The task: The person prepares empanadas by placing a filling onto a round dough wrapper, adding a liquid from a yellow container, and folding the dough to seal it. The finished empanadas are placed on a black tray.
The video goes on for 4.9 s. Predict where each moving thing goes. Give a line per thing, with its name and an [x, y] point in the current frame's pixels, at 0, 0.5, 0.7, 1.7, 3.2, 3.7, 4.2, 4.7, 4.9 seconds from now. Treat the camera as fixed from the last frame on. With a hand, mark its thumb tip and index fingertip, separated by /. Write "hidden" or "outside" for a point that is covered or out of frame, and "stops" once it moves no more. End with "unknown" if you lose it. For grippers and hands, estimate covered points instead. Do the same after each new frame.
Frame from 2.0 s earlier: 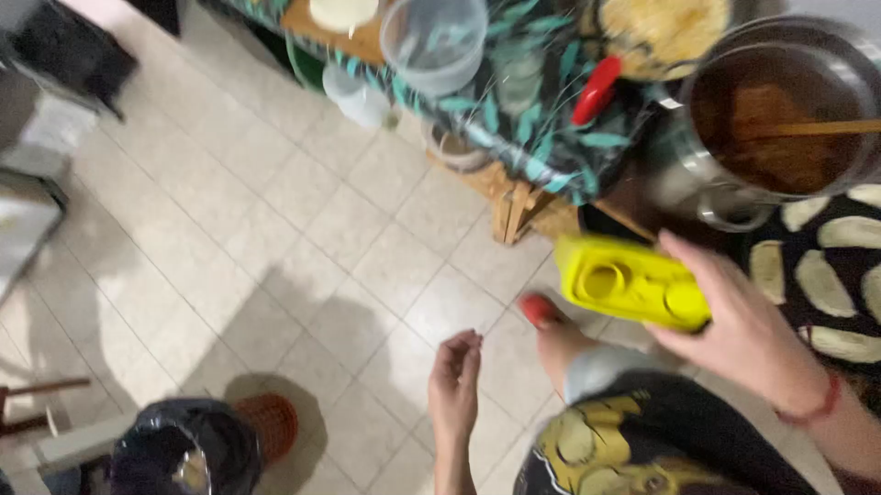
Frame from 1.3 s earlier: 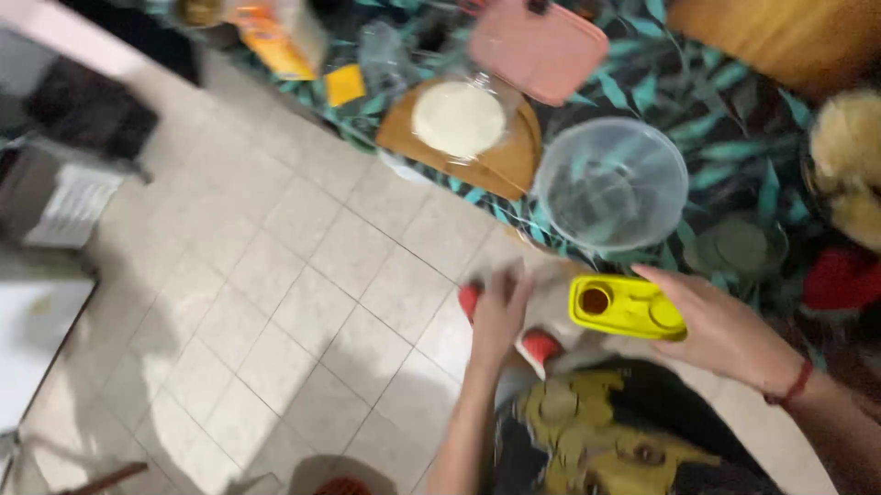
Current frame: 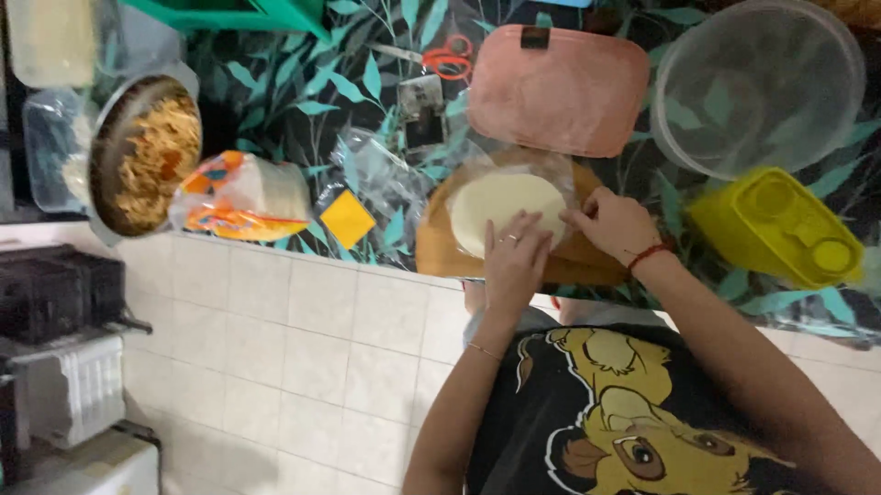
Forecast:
empanada dough wrapper: [507, 213] [519, 208] [532, 194] [610, 287] outside outside outside outside outside
clear plastic separator sheet: [512, 197] [541, 175] [558, 153] [535, 130] stops
left hand: [550, 240]/[549, 235] [525, 225]/[514, 193] [503, 206]/[519, 192] [607, 297]/[614, 276] outside outside outside outside outside
right hand: [564, 217]/[589, 216] [528, 214]/[524, 226] [526, 207]/[528, 221] [650, 304]/[661, 296] outside outside outside outside outside

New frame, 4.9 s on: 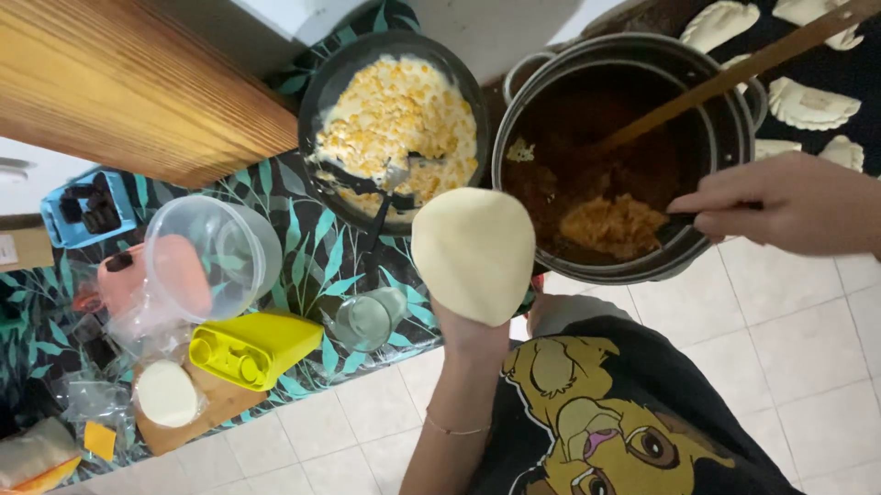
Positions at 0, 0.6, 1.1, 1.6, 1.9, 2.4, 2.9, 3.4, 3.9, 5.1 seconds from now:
empanada dough wrapper: [474, 256] [562, 201] [573, 206] [556, 196] [557, 198] [465, 212] [474, 222] [513, 210] [542, 214] [188, 485]
metal spoon with black handle: [654, 220] [627, 211] [621, 198] [614, 248] [620, 238] [625, 236] [630, 234] [605, 211] [597, 208] hidden
left hand: [453, 241]/[482, 218] [514, 170]/[548, 146] [502, 175]/[538, 152] [489, 166]/[529, 146] [500, 165]/[541, 147] [440, 171]/[482, 158] [435, 187]/[479, 174] [476, 171]/[523, 159] [483, 179]/[545, 158] [159, 472]/[173, 451]
right hand: [699, 218]/[669, 203] [670, 259]/[665, 217] [688, 222]/[649, 201] [693, 262]/[656, 231] [685, 253]/[658, 223] [630, 214]/[612, 219] [700, 221]/[671, 227] [657, 241]/[647, 211] [650, 228]/[630, 206] [265, 368]/[262, 322]

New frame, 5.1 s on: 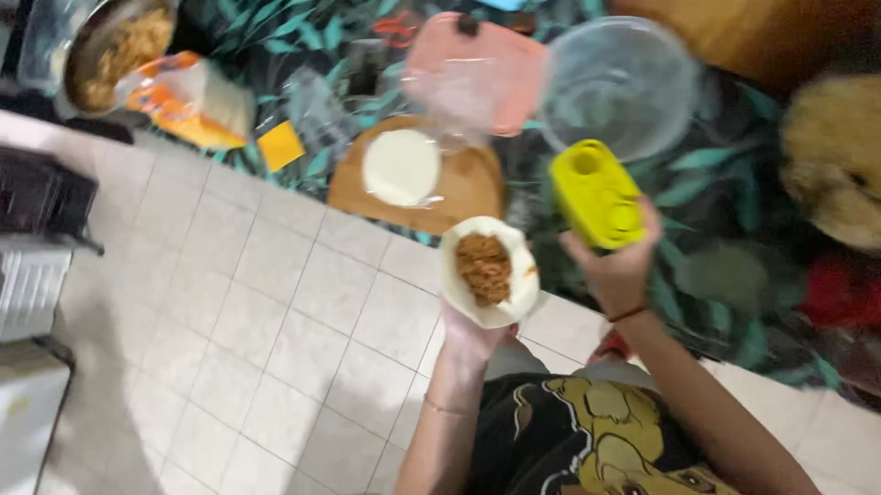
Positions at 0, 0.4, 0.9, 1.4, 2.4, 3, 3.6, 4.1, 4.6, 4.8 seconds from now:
yellow plastic container: [597, 195] [560, 265] [501, 251] [489, 249] [567, 231] [576, 202] stops
empanada dough wrapper: [489, 271] [467, 234] [474, 241] [477, 242] [447, 232] [559, 293] [586, 291] [596, 305] [580, 327] [590, 309]
left hand: [467, 236]/[511, 233] [430, 212]/[473, 203] [435, 221]/[483, 217] [444, 223]/[485, 223] [408, 208]/[453, 198] [530, 261]/[587, 253] [543, 255]/[601, 242] [568, 257]/[636, 276] [601, 272]/[602, 277] [573, 273]/[602, 279]
right hand: [562, 234]/[634, 198] [577, 275]/[597, 208] [512, 256]/[501, 192] [501, 253]/[488, 192] [592, 265]/[626, 221] [729, 279]/[722, 295] [680, 354]/[630, 269] [650, 310]/[650, 281] [599, 305]/[596, 297] [608, 287]/[607, 279]

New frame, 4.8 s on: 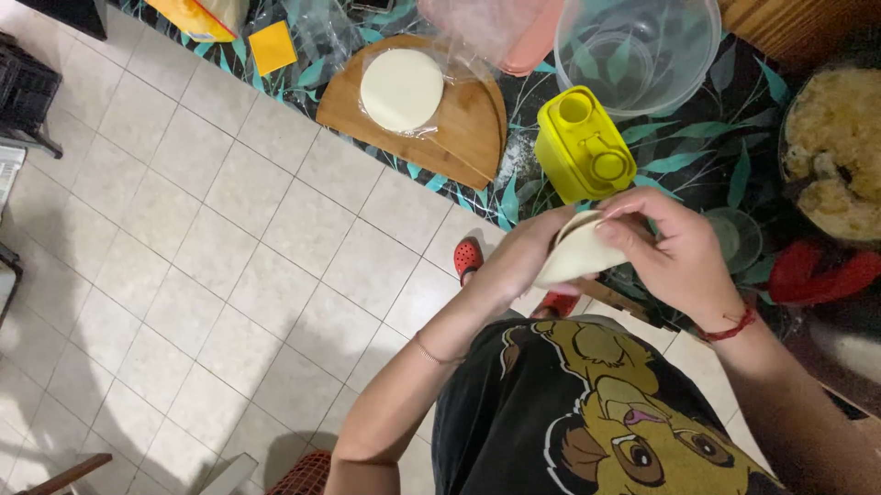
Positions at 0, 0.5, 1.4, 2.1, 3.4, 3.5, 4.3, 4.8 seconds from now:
empanada dough wrapper: [582, 249] [605, 260] [612, 255] [623, 259] [629, 255] [642, 248] [593, 234] [636, 255]
left hand: [574, 206]/[598, 222] [623, 284]/[594, 246] [565, 230]/[567, 231] [593, 220]/[589, 228] [657, 231]/[651, 233] [683, 244]/[683, 215] [581, 223]/[585, 214] [646, 267]/[646, 247]
right hand: [604, 228]/[606, 220] [617, 256]/[590, 245] [622, 257]/[612, 231] [596, 291]/[618, 232] [604, 284]/[605, 246] [612, 286]/[615, 257] [711, 249]/[710, 250] [728, 273]/[679, 234]

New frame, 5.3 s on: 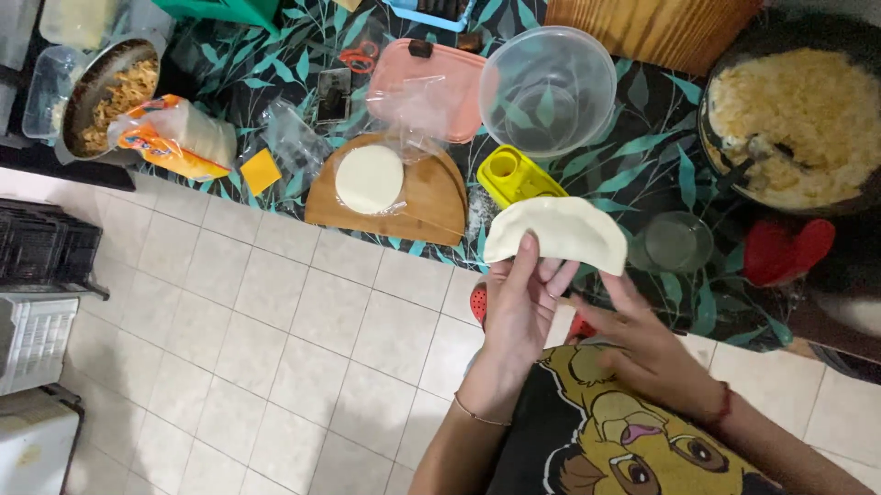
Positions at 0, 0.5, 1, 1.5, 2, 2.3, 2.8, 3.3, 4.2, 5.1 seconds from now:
empanada dough wrapper: [556, 231] [637, 228] [633, 242] [635, 240] [640, 241] [643, 241] [629, 249] [571, 246] [372, 175] [360, 171]
left hand: [529, 240]/[537, 218] [561, 278]/[565, 256] [565, 268]/[544, 272] [572, 263]/[554, 256] [578, 255]/[565, 242] [576, 257]/[565, 257] [591, 266]/[571, 240] [541, 260]/[522, 243] [338, 162]/[333, 151] [339, 146]/[334, 132]
right hand: [595, 352]/[572, 301] [674, 238]/[643, 227] [662, 260]/[645, 228] [652, 258]/[638, 225] [648, 251]/[626, 256] [648, 249]/[622, 244] [624, 264]/[605, 244] [571, 259]/[563, 236] [397, 183]/[393, 177] [368, 175]/[365, 169]

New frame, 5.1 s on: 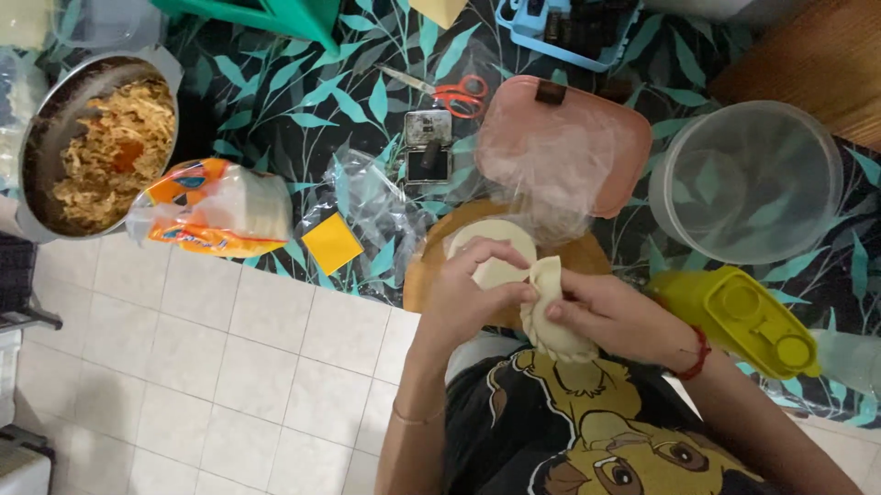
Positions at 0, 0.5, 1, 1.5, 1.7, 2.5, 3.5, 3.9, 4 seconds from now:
empanada dough wrapper: [553, 312] [561, 326] [555, 319] [500, 268] [465, 281] [444, 276] [423, 251] stops
small dark stamp: hidden hidden hidden hidden [645, 21] [481, 157] [415, 195] [429, 163] [429, 143]
left hand: [539, 291]/[523, 266] [564, 301]/[560, 268] [552, 280]/[526, 254] [511, 293]/[494, 249] [479, 299]/[461, 272] [456, 289]/[440, 266] [439, 265]/[415, 244] stops
right hand: [552, 308]/[529, 287] [548, 310]/[545, 316] [538, 301]/[527, 284] [621, 103]/[620, 86] [629, 21]/[636, 45] [481, 163]/[469, 156] [404, 208]/[398, 192] [429, 181]/[421, 163] [426, 150]/[421, 135]

